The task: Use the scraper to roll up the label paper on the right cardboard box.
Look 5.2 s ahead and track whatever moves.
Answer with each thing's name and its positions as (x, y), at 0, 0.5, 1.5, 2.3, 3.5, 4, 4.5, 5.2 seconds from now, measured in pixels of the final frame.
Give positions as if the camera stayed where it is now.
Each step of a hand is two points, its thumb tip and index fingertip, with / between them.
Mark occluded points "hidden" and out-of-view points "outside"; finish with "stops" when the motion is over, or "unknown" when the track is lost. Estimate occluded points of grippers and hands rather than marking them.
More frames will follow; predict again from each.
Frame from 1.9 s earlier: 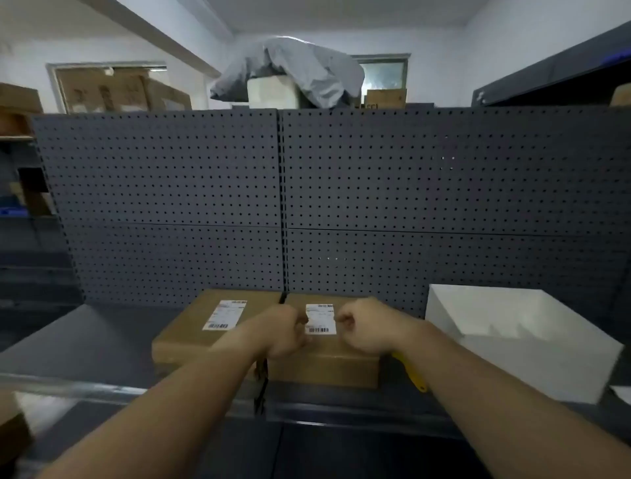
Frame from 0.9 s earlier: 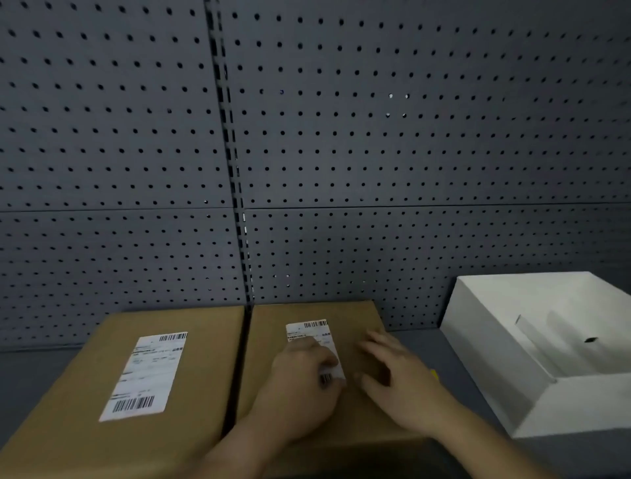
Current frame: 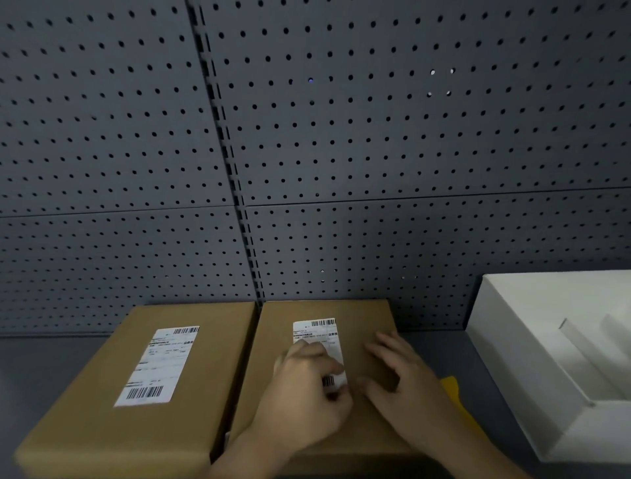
yellow plastic scraper: (458, 401) (458, 401) (452, 402) (387, 390) (369, 390) (405, 381) (449, 405) (461, 423)
left hand: (351, 383)/(351, 366) (342, 381)/(350, 376) (346, 384)/(348, 382) (340, 377)/(339, 382) (336, 367)/(340, 378) (333, 365)/(336, 376) (338, 369)/(335, 379) (341, 373)/(335, 380)
right hand: (359, 371)/(365, 332) (358, 373)/(364, 333) (455, 426)/(466, 434) (374, 396)/(370, 378) (360, 394)/(357, 400) (395, 388)/(389, 377) (443, 419)/(437, 407) (343, 373)/(329, 362)

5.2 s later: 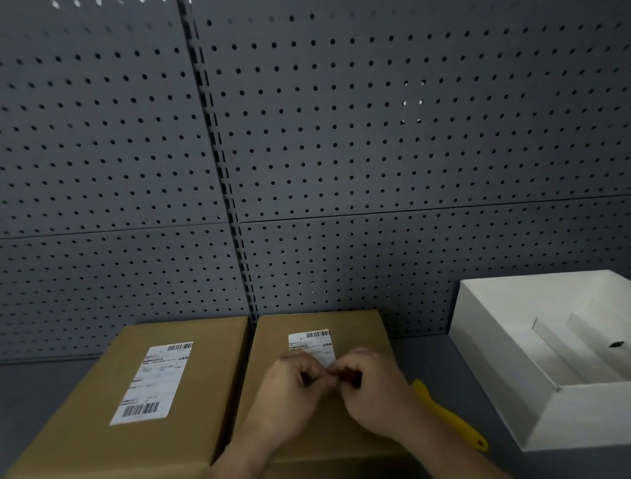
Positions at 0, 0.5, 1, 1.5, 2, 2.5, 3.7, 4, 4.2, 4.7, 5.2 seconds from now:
left hand: (335, 378)/(329, 384) (325, 399)/(323, 395) (315, 388)/(318, 392) (313, 389)/(311, 389) (319, 385)/(305, 385) (314, 372)/(305, 377) (306, 373)/(301, 372) (309, 380)/(306, 365) (305, 369)/(302, 369) (307, 376)/(303, 370) (305, 365)/(293, 371)
right hand: (336, 377)/(323, 368) (329, 380)/(329, 385) (325, 378)/(326, 383) (324, 376)/(328, 385) (323, 375)/(328, 379) (322, 377)/(331, 378) (324, 369)/(322, 367) (326, 368)/(324, 370) (324, 366)/(325, 372) (329, 366)/(335, 372) (321, 366)/(320, 358)

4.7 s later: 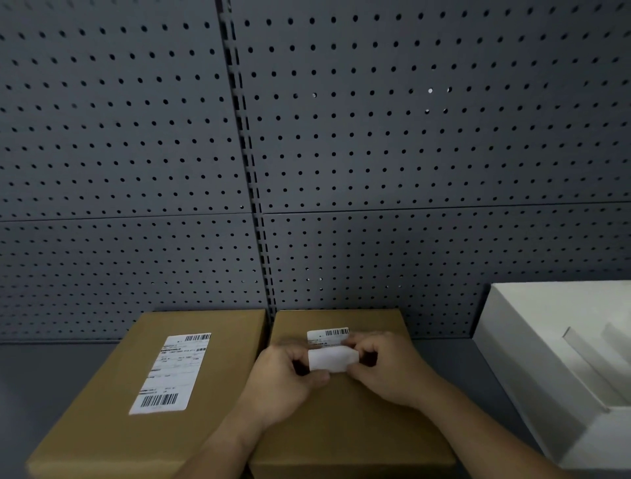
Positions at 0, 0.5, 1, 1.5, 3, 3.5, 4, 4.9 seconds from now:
white barcode label paper: (331, 352) (332, 349) (331, 347) (331, 345) (334, 337) stops
left hand: (328, 377)/(324, 370) (326, 365)/(314, 370) (326, 364)/(329, 357) (330, 371)/(334, 350) (327, 350)/(326, 348) (331, 362)/(335, 331) (326, 350)/(332, 333) (329, 357)/(328, 330)
right hand: (351, 367)/(357, 373) (343, 366)/(342, 357) (343, 369)/(335, 358) (343, 358)/(349, 361) (340, 353)/(348, 354) (342, 345)/(340, 346) (341, 350)/(339, 348) (340, 344)/(353, 351)

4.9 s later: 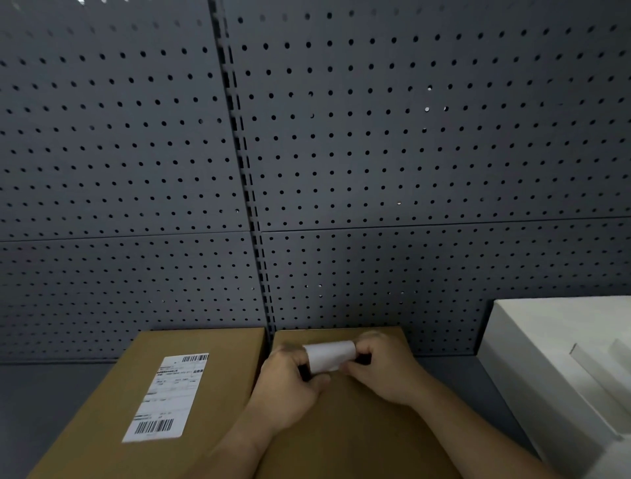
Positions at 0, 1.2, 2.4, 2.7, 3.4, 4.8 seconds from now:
white barcode label paper: (329, 357) (330, 348) (324, 338) (325, 339) (324, 334) (337, 353)
left hand: (329, 379)/(328, 350) (324, 357)/(328, 349) (318, 348)/(324, 339) (319, 348)/(324, 338) (320, 345)/(322, 333) (321, 344)/(332, 344)
right hand: (340, 364)/(354, 371) (342, 367)/(340, 361) (342, 343)/(349, 354) (341, 350)/(342, 348) (340, 341)/(343, 346) (352, 385)/(336, 312)

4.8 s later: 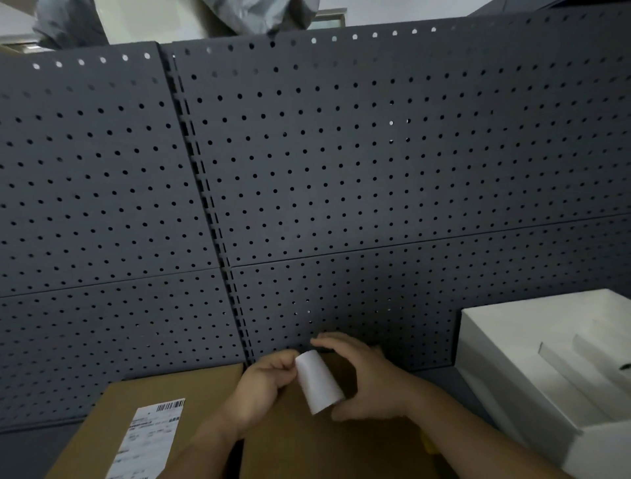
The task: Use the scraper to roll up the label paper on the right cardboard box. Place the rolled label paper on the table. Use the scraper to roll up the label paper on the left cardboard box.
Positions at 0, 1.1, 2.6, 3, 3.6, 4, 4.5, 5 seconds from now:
yellow plastic scraper: (429, 444) (429, 444) (369, 392) (223, 469) (210, 471) stops
white barcode label paper: (318, 381) (420, 364) (421, 379) stops
left hand: (298, 375)/(311, 372) (432, 393)/(422, 318) (274, 387)/(280, 365) (146, 464)/(156, 446) outside/(151, 474) outside outside/(153, 478) outside
right hand: (332, 414)/(311, 339) (443, 416)/(450, 375) (375, 397)/(369, 383) outside/(195, 462) outside/(181, 463) outside/(183, 461) outside/(180, 465) outside/(177, 469)

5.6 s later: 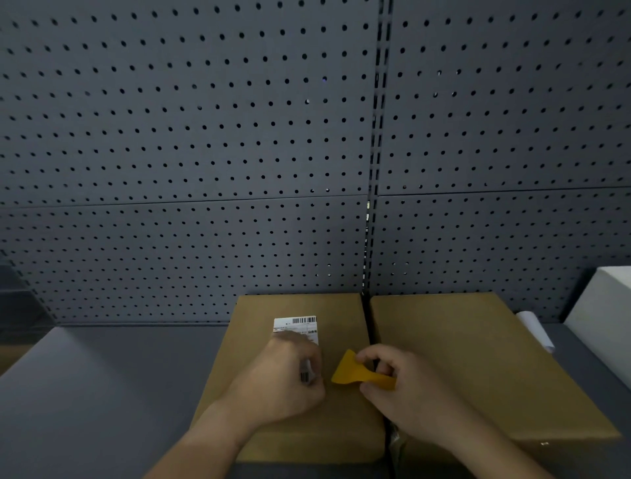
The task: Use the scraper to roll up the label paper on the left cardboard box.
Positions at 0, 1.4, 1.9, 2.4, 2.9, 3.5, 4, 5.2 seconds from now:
yellow plastic scraper: (366, 374) (359, 391) (341, 387) (332, 385) (328, 383) (426, 364) (439, 376) (439, 376)
left hand: (318, 379)/(316, 375) (314, 383)/(316, 385) (311, 379)/(315, 385) (309, 371)/(309, 378) (305, 364)/(304, 373) (306, 366)/(304, 374) (305, 369)/(313, 375) (290, 386)/(286, 381)
right hand: (359, 380)/(350, 361) (354, 393)/(349, 387) (336, 389)/(327, 403) (331, 390)/(331, 408) (328, 391)/(323, 399) (413, 373)/(413, 365) (322, 360)/(309, 333) (312, 373)/(314, 378)

